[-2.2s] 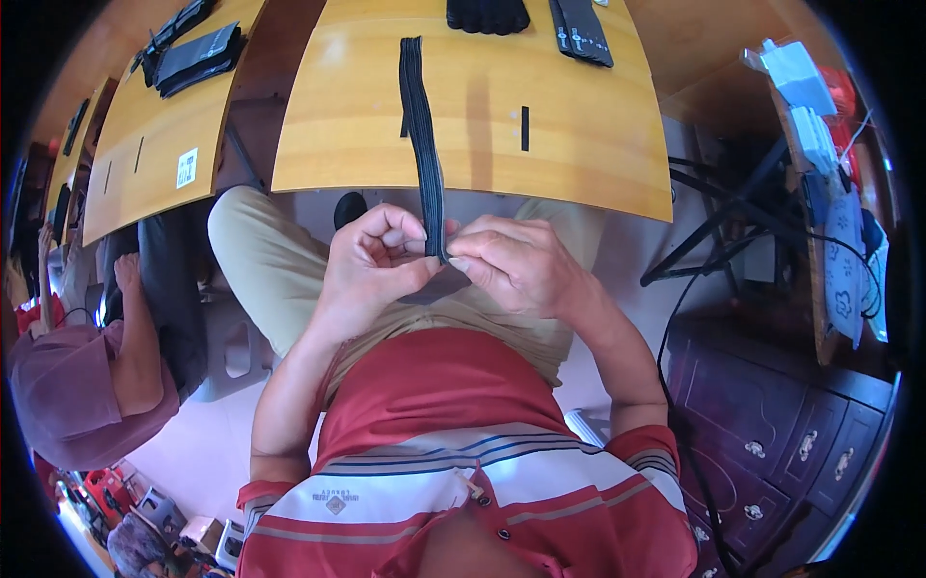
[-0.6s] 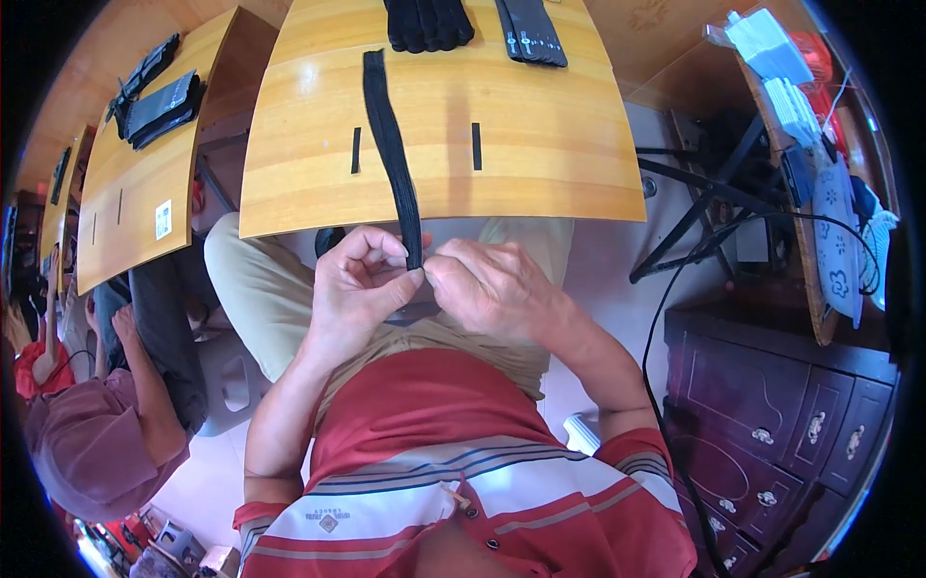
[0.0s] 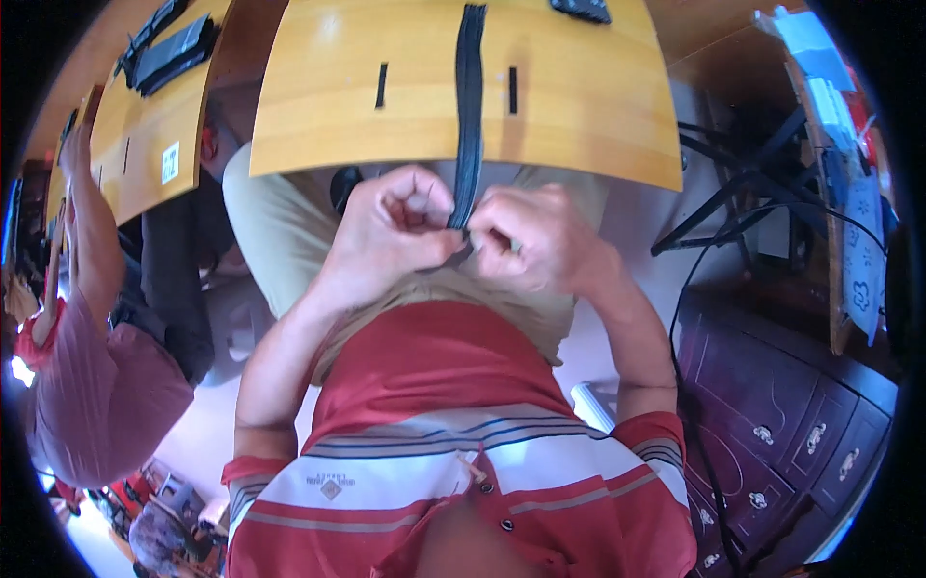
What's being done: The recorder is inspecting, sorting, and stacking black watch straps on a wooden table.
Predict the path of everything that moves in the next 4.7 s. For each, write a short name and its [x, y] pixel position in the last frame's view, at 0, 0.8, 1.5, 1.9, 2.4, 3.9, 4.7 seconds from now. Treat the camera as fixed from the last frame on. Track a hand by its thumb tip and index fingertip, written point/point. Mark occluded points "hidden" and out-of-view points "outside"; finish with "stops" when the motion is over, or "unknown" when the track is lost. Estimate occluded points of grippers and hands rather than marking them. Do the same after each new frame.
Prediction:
bundle of black watch straps: [469, 118] [441, 116] [433, 117] [428, 116] [493, 153] [412, 129] [456, 193]
left hand: [459, 244]/[448, 213] [449, 227]/[432, 197] [444, 239]/[428, 211] [433, 246]/[418, 215] [437, 235]/[456, 208] [415, 241]/[394, 226] [398, 259]/[401, 248]
right hand: [486, 235]/[487, 232] [460, 236]/[469, 214] [474, 222]/[474, 214] [474, 213]/[478, 204] [459, 250]/[458, 238] [429, 247]/[420, 165] [687, 88]/[685, 86]

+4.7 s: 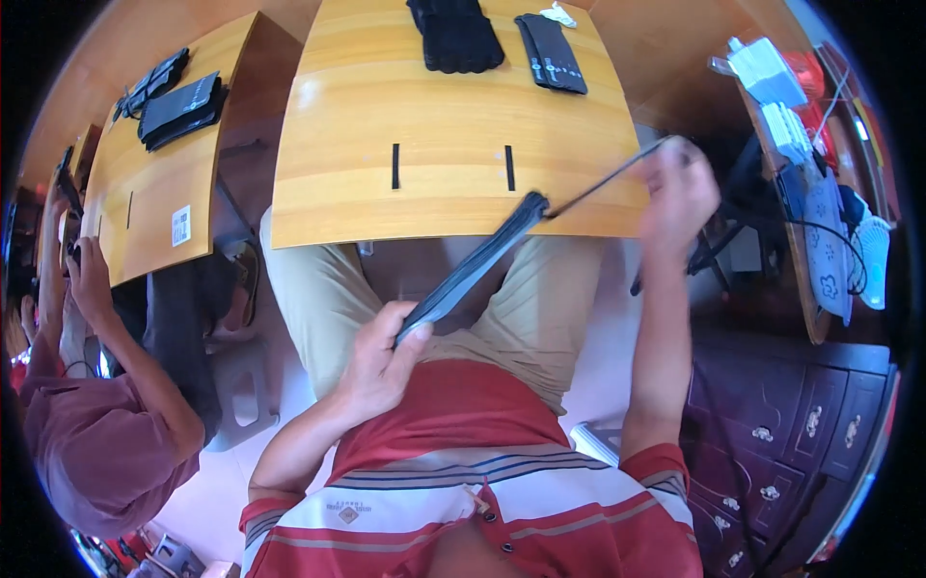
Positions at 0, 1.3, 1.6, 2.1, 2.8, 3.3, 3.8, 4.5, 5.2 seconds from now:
bundle of black watch straps: [473, 266] [462, 261] [467, 258] [471, 251] [407, 261] [355, 283] [365, 279] [389, 277] [358, 217]
black watch strap: [608, 178] [612, 129] [616, 119] [618, 125] [483, 48] [325, 74] [312, 81] [307, 96] [307, 96]
stack of black gloves: [456, 32] [456, 32] [456, 32] [456, 32] [456, 32] [456, 32] [456, 32] [460, 24] [473, 25]
left hand: [426, 327]/[426, 316] [407, 315]/[425, 307] [410, 313]/[429, 307] [409, 303]/[436, 299] [353, 329]/[380, 314] [326, 350]/[347, 332] [331, 342]/[353, 324] [355, 343]/[374, 326] [373, 309]/[364, 282]
right hand: [659, 156]/[657, 154] [622, 177]/[621, 167] [625, 165]/[622, 155] [622, 169]/[621, 161] [543, 68]/[539, 51] [332, 115]/[332, 112] [315, 124]/[321, 116] [442, 71]/[433, 47] [402, 211]/[401, 176]

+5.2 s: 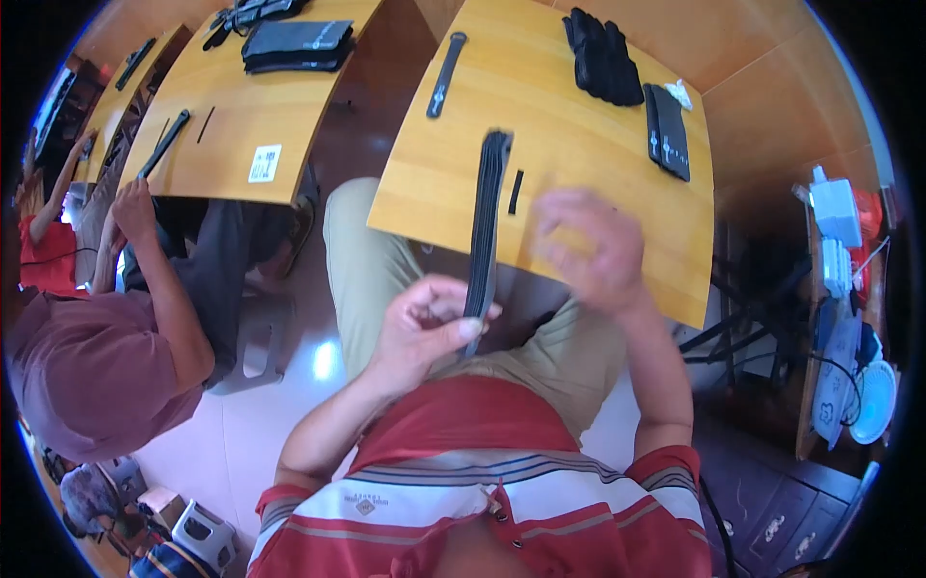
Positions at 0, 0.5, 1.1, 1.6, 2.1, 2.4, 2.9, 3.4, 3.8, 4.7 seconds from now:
bundle of black watch straps: [485, 234] [497, 258] [514, 276] [510, 271] [532, 261] [558, 278] [570, 275] [563, 263] [563, 281] [473, 344]
black watch strap: hidden hidden hidden hidden hidden hidden hidden hidden [558, 380] [741, 126]
left hand: [472, 327]/[469, 298] [509, 356]/[496, 329] [512, 352]/[505, 331] [517, 343]/[509, 321] [536, 351]/[527, 327] [534, 368]/[532, 340] [525, 375]/[531, 351] [544, 371]/[532, 356] [543, 376]/[530, 357] [439, 397]/[440, 390]
right hand: [533, 246]/[545, 215] [518, 378]/[531, 332] [537, 370]/[542, 355] [544, 362]/[544, 345] [550, 354]/[559, 353] [542, 362]/[551, 362] [544, 365]/[549, 360] [548, 355]/[559, 349] [552, 364]/[562, 361] [802, 159]/[787, 148]

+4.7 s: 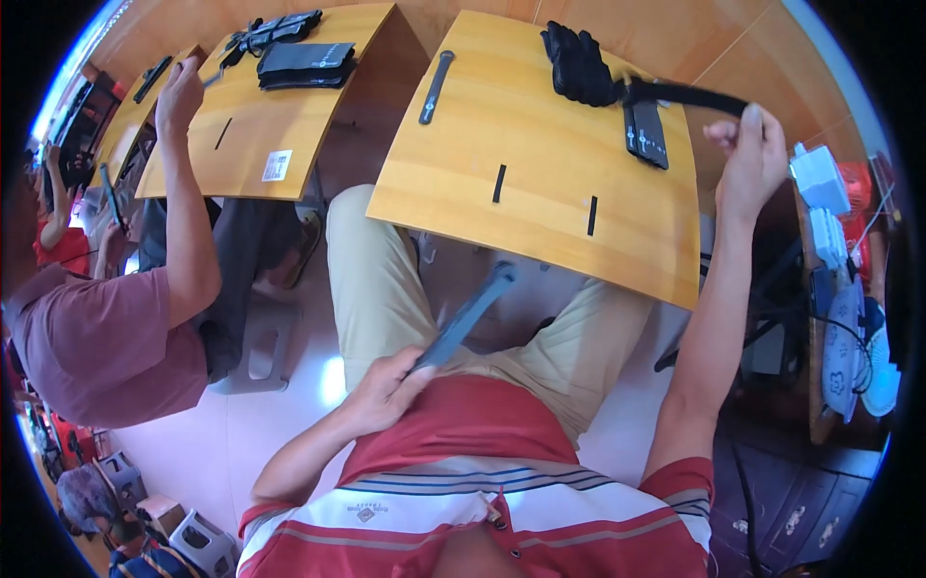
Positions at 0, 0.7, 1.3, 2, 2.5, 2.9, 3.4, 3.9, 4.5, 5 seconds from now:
bundle of black watch straps: [463, 321] [412, 306] [416, 304] [418, 304] [416, 302] [420, 300] [414, 212] [465, 226] [473, 235] [485, 240]
black watch strap: [692, 95] [505, 46] [470, 69] [459, 79] [459, 81] [458, 86] [458, 86] hidden hidden hidden
left hand: [432, 372]/[434, 368] [396, 353]/[396, 360] [399, 350]/[404, 353] [398, 348]/[404, 351] [397, 346]/[399, 355] [387, 345]/[401, 350] [445, 300]/[445, 268] [475, 307]/[469, 268] [479, 319]/[469, 299] [490, 315]/[480, 296]
right hand: [750, 109]/[737, 105] [530, 41]/[533, 42] [473, 101]/[476, 100] [456, 122]/[460, 119] [455, 127]/[457, 120] [470, 128]/[469, 116] [459, 327]/[464, 288] [489, 338]/[495, 304] [503, 332]/[504, 312] [512, 323]/[514, 307]

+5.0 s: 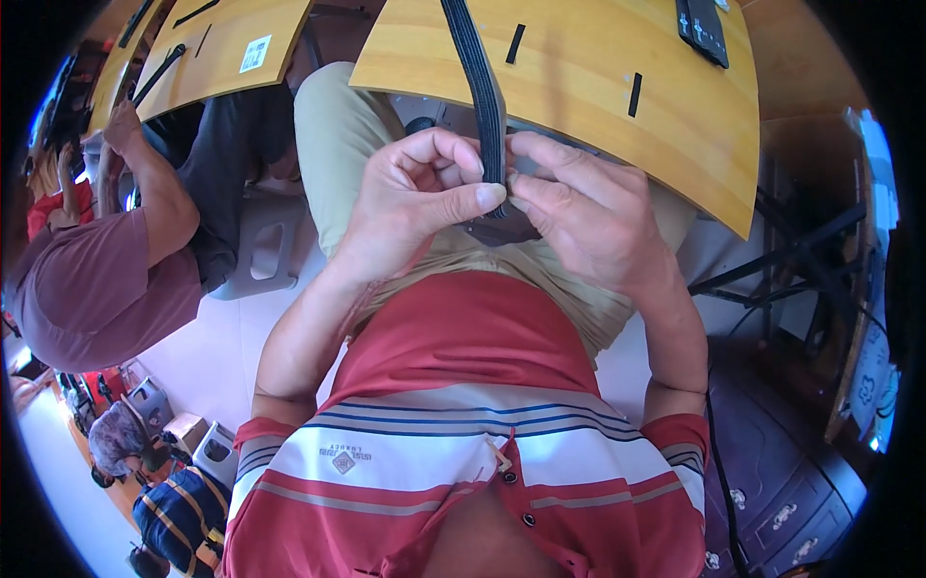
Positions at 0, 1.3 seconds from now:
bundle of black watch straps: [485, 94] [485, 74]

